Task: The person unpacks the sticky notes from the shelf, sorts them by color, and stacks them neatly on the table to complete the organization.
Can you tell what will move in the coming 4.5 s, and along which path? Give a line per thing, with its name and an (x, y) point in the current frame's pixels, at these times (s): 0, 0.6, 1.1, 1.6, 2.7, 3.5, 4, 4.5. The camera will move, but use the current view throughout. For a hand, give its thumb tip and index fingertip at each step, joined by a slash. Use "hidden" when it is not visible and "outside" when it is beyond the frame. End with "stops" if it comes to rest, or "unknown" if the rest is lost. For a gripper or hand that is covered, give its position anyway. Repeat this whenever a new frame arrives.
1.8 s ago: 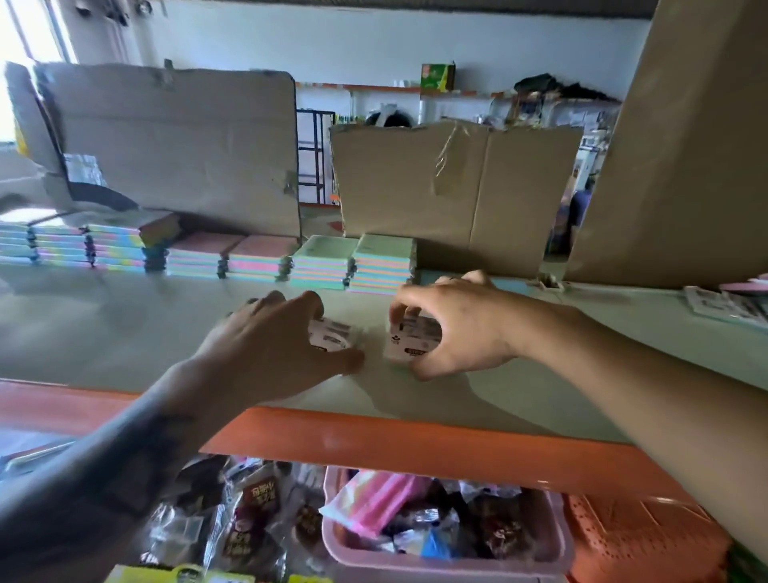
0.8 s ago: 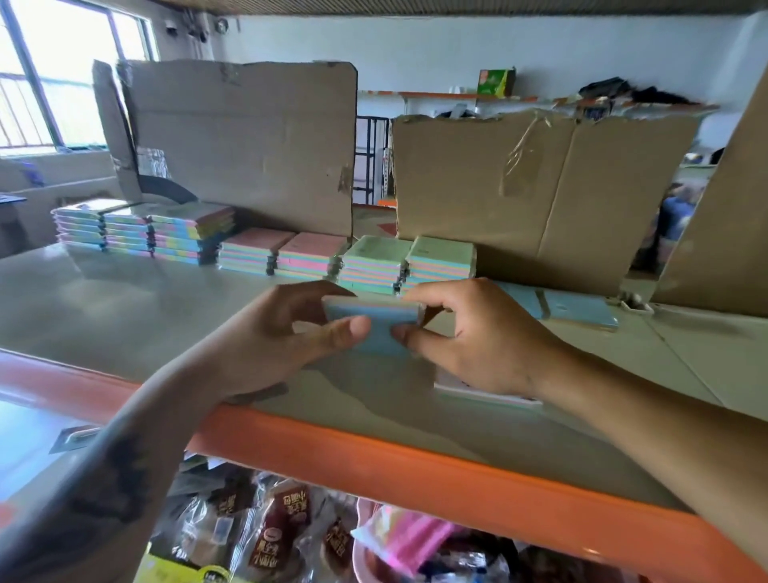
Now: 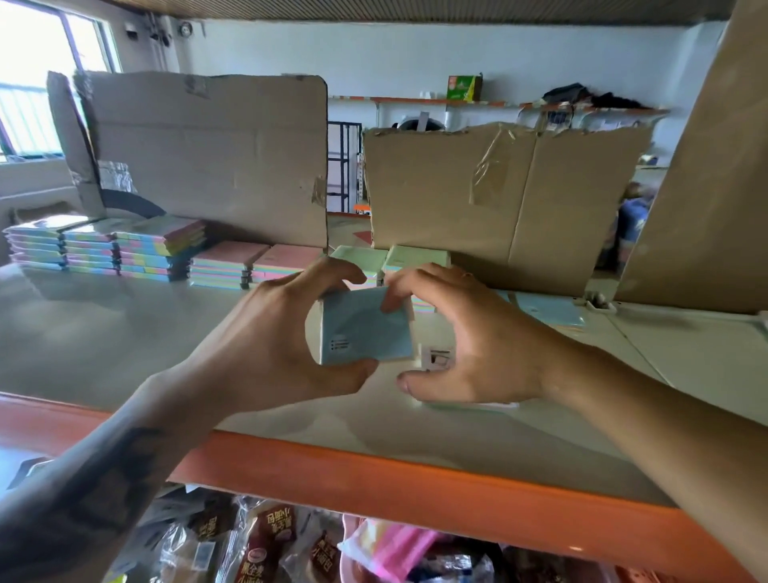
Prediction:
blue sticky note pack: (366, 326) (536, 290) (546, 301) (548, 302) hidden (551, 303) stops
green sticky note pack: (442, 363) (442, 363) (442, 363) (464, 375) (452, 333) (357, 246) (360, 255) (357, 253)
left hand: (371, 373)/(366, 286) (506, 396)/(481, 283) (481, 422)/(469, 338) (473, 415)/(465, 338) (451, 378)/(460, 280) (359, 269)/(375, 221) (360, 271)/(372, 228) (400, 278)/(390, 229)
right hand: (397, 379)/(388, 313) (554, 325)/(540, 282) (564, 330)/(548, 301) (564, 331)/(551, 299) (471, 333)/(460, 330) (426, 400)/(410, 319) (429, 402)/(410, 324) (422, 401)/(415, 332)

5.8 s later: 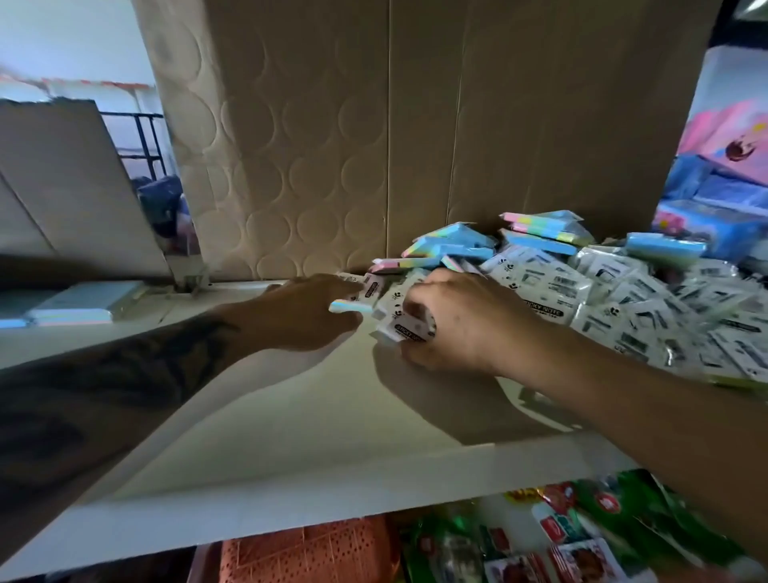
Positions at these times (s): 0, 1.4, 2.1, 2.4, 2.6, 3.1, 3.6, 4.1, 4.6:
green sticky note pack: (358, 296) outside outside outside outside outside outside outside outside
blue sticky note pack: (406, 309) outside outside outside stops
left hand: (365, 315)/(360, 300) outside outside outside outside outside outside outside outside
right hand: (392, 345)/(414, 324) outside outside outside outside outside outside outside outside

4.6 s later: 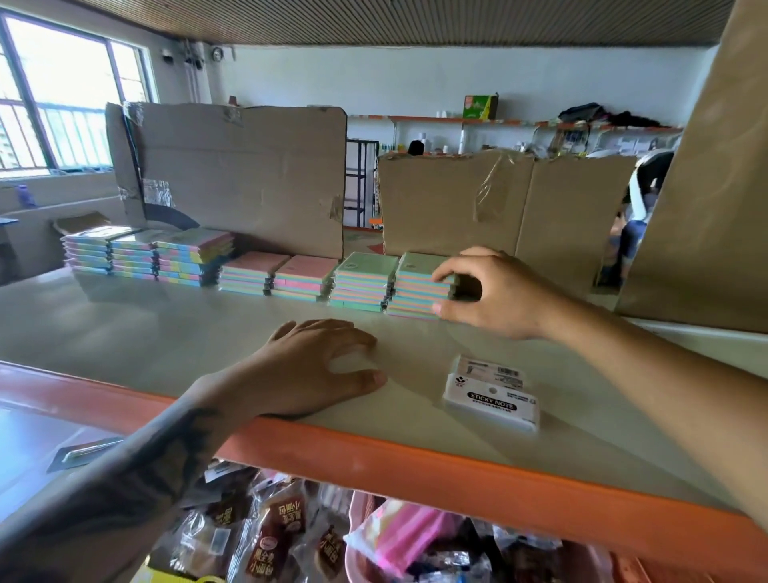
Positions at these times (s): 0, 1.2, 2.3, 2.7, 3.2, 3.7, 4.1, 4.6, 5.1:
blue sticky note pack: (492, 389) (507, 357) (486, 305) stops
left hand: (388, 376)/(383, 337) (493, 344)/(474, 362) (433, 387)/(427, 339) (559, 384)/(528, 346) outside outside outside outside outside
right hand: (434, 308)/(431, 285) (509, 404)/(509, 339) (481, 328)/(483, 301) (584, 380)/(579, 355) outside outside outside outside outside

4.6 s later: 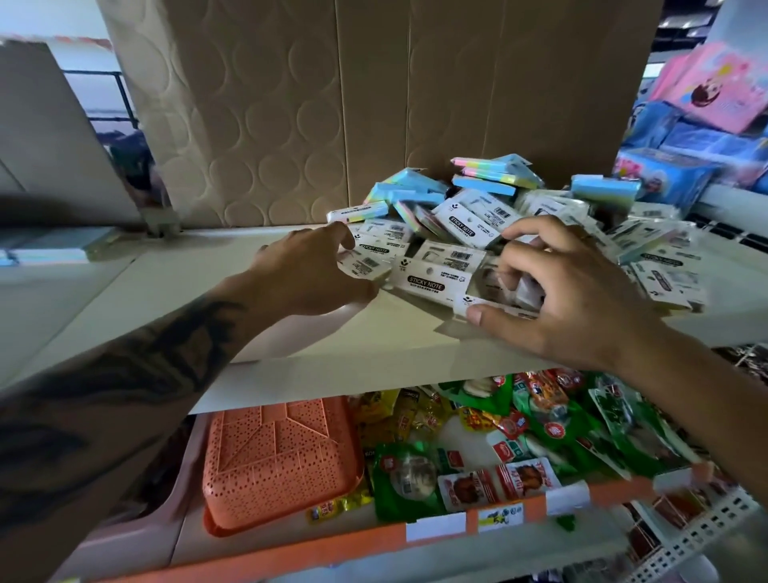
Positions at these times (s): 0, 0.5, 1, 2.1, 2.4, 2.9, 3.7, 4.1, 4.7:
blue sticky note pack: (364, 261) (280, 266) outside outside outside outside outside outside (73, 233)
yellow sticky note pack: (526, 286) (378, 243) hidden outside stops
left hand: (380, 288)/(354, 247) (298, 294)/(270, 241) outside outside outside outside outside outside outside
right hand: (473, 312)/(515, 295) (343, 260)/(410, 233) outside/(33, 293) outside outside outside outside outside (63, 251)/(56, 231)

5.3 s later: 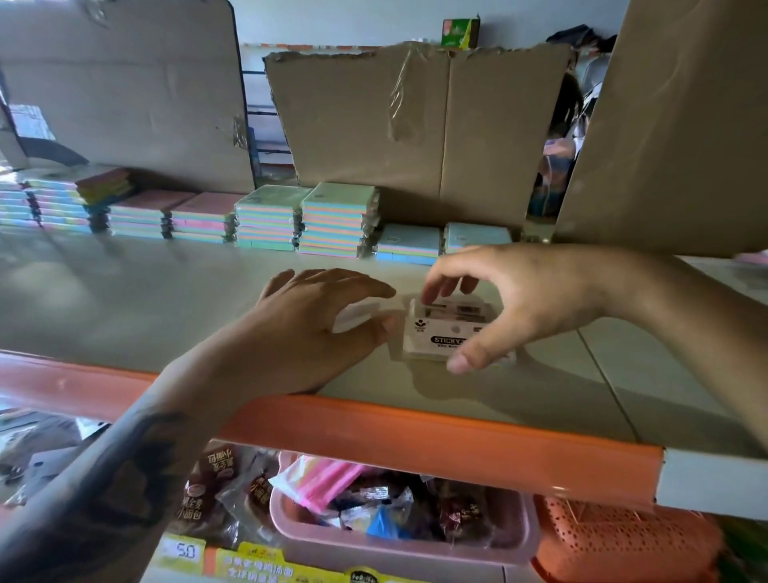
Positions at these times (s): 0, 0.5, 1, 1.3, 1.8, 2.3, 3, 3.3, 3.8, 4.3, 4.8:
yellow sticky note pack: (454, 331) (414, 300) (385, 284) (363, 290) (437, 281) (629, 279) (589, 260) (598, 260) stops
left hand: (393, 319)/(396, 287) (379, 297)/(363, 301) (362, 264)/(347, 291) (357, 259)/(323, 294) (400, 287)/(408, 291) (589, 336)/(554, 296) (608, 346)/(565, 294) (631, 341)/(567, 292) outside outside outside
right hand: (454, 369)/(423, 311) (402, 271)/(426, 291) (383, 344)/(377, 240) (375, 339)/(363, 250) (446, 335)/(436, 267) (610, 310)/(599, 268) (592, 270)/(570, 247) (590, 267)/(572, 230) outside outside outside

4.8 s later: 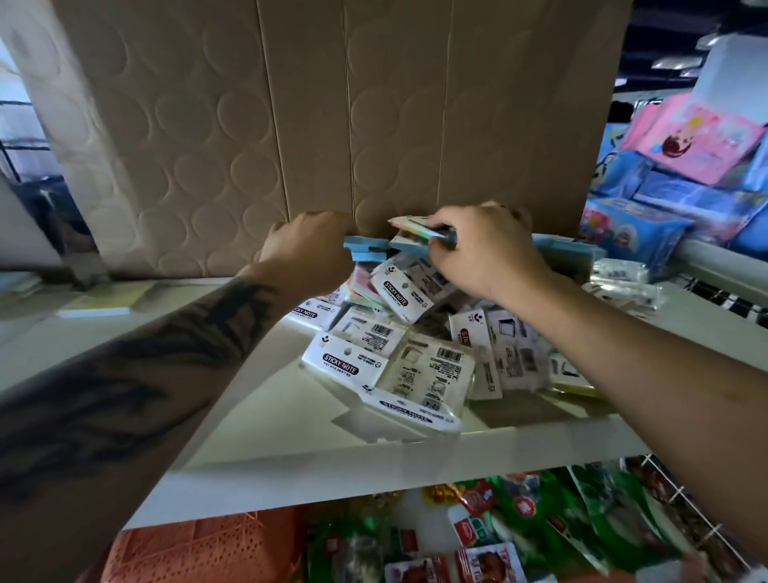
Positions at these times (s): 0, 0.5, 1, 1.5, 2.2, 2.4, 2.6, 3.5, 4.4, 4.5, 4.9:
rainbow striped sticky note pack: (422, 227) (350, 215) outside outside outside outside outside outside stops
rainbow striped sticky note pack: (364, 244) (290, 227) outside outside outside outside outside outside outside outside outside
left hand: (337, 246)/(353, 243) (246, 230)/(272, 213) outside outside outside outside outside outside outside outside outside
right hand: (427, 235)/(423, 220) (408, 229)/(381, 207) outside outside outside outside outside outside outside outside outside

